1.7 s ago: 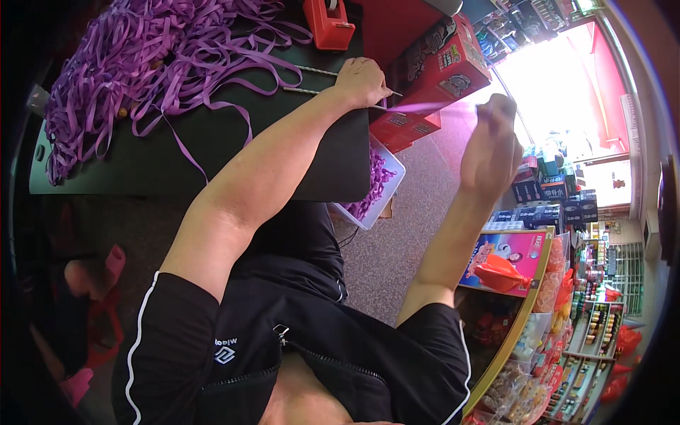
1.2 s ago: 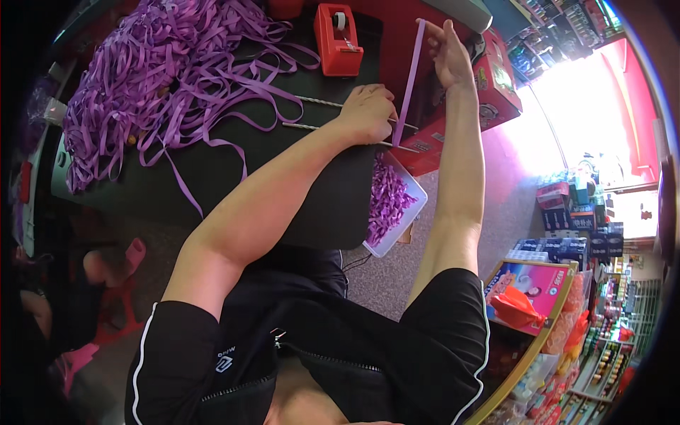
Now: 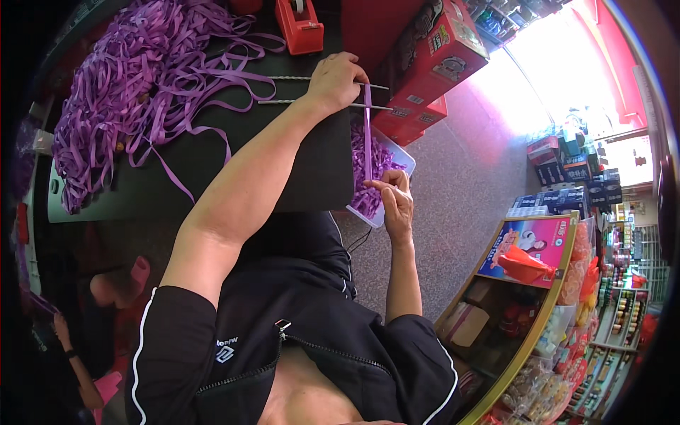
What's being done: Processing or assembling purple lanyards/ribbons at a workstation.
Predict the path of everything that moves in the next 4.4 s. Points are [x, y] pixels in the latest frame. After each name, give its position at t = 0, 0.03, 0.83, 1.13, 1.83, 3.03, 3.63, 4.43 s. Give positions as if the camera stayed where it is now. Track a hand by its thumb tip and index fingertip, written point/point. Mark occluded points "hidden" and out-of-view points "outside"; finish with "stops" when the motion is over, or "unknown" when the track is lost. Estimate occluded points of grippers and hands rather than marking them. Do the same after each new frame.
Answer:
purple ribbon lanyard: [368, 136] [368, 134] [370, 77] [369, 93] [368, 83] [366, 99] [371, 101] hidden
left hand: [352, 83]/[363, 80] [353, 84]/[364, 81] [353, 87]/[362, 82] [353, 87]/[361, 82] [350, 83]/[360, 74] [354, 75]/[360, 70] [376, 69]/[388, 96] [351, 59]/[375, 74]
right hand: [379, 188]/[369, 183] [382, 187]/[370, 182] [386, 44]/[371, 46] [374, 71]/[364, 73] [379, 59]/[369, 62] [384, 112]/[363, 118] [398, 90]/[371, 112] [330, 9]/[330, 19]

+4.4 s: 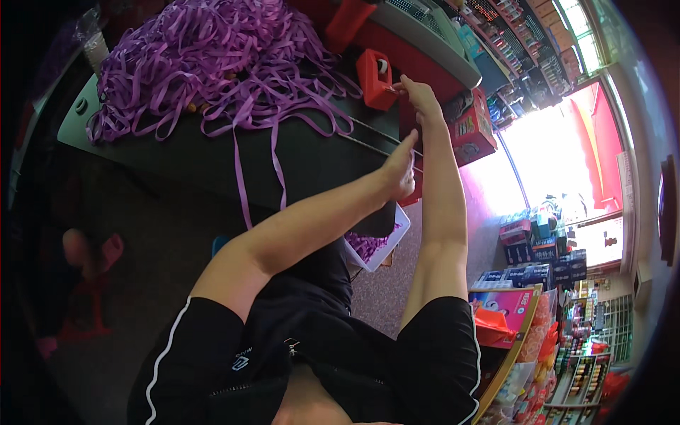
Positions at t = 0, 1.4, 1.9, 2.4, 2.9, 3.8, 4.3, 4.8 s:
right hand: [400, 78]/[394, 85] [393, 94]/[388, 100] [392, 95]/[389, 101] [414, 113]/[405, 119] [439, 147]/[427, 158] [432, 156]/[422, 155] [417, 153]/[412, 155] [410, 155]/[409, 158]

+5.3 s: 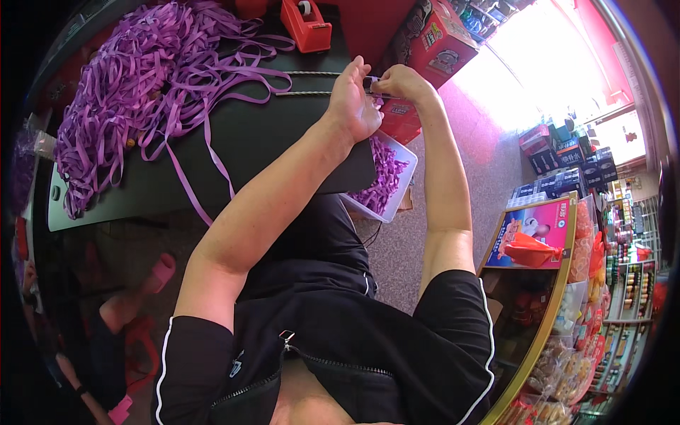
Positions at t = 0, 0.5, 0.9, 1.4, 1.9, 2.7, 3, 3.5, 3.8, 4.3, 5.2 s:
right hand: [372, 90]/[387, 92] [397, 84]/[389, 91] [378, 95]/[366, 91] [401, 84]/[378, 90] [408, 77]/[393, 93] [382, 95]/[373, 96] [370, 96]/[364, 91] [393, 99]/[383, 100] [375, 90]/[387, 87] [379, 81]/[382, 84] [376, 83]/[371, 89]

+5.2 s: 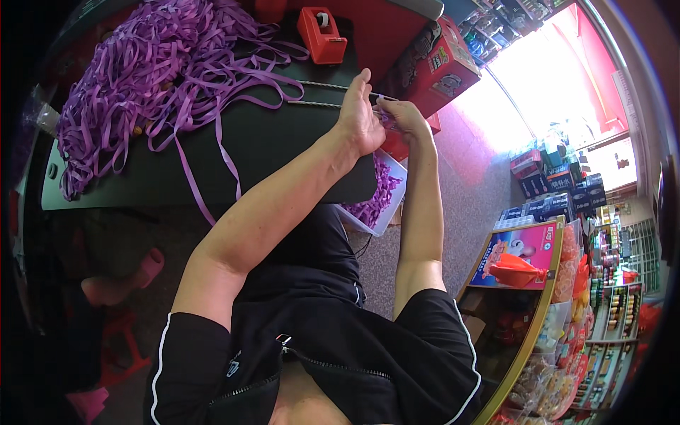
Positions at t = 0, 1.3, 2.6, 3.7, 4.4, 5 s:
purple ribbon lanyard: [380, 108] [385, 111] [386, 115] [391, 117] [402, 127] hidden
left hand: [367, 71]/[371, 89] [370, 115]/[370, 109] [364, 120]/[369, 110] [364, 119]/[369, 110] [366, 115]/[372, 103] [382, 252]/[383, 248]
right hand: [381, 100]/[375, 105] [392, 114]/[387, 121] [393, 99]/[388, 102] [395, 101]/[388, 105] [401, 137]/[398, 147] [318, 122]/[298, 106]

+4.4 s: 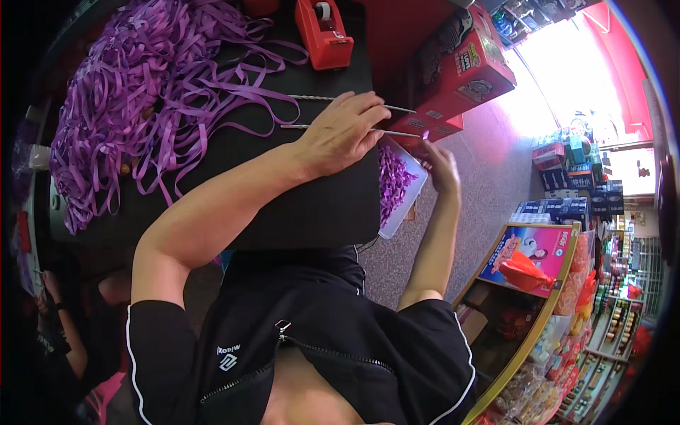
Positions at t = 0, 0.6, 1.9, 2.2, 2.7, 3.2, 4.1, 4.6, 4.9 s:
purple ribbon lanyard: hidden hidden [347, 68] [353, 65] [350, 150] [255, 251] [358, 231] [394, 235] [440, 194]
left hand: [383, 140]/[391, 126] [383, 285]/[386, 280] [265, 164]/[263, 137] [217, 165]/[219, 148] [196, 176]/[226, 157] [239, 215]/[262, 177] [351, 247]/[356, 234] [390, 216]/[399, 203] [431, 186]/[444, 171]
right hand: [423, 147]/[419, 156] [317, 172]/[292, 156] [464, 3]/[406, 4] [471, 41]/[446, 28] [326, 127]/[303, 111] [369, 249]/[342, 242] [368, 226]/[360, 210] [412, 235]/[403, 219] [452, 211]/[442, 202]

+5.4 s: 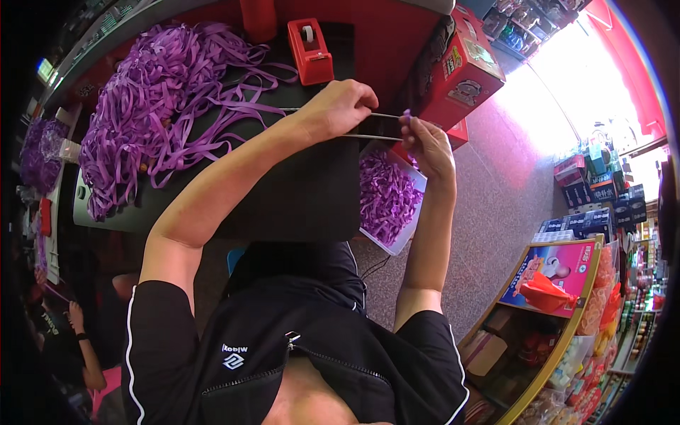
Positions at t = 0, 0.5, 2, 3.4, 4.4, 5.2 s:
purple ribbon lanyard: [407, 119] [378, 129] [373, 153] [370, 151] [365, 162] [383, 204]
left hand: [370, 111]/[374, 105] [385, 113]/[383, 110] stops
right hand: [418, 119]/[406, 121] [394, 123]/[382, 124] [369, 196]/[370, 193] [365, 181]/[366, 181] [352, 211]/[351, 207] [375, 302]/[377, 286]

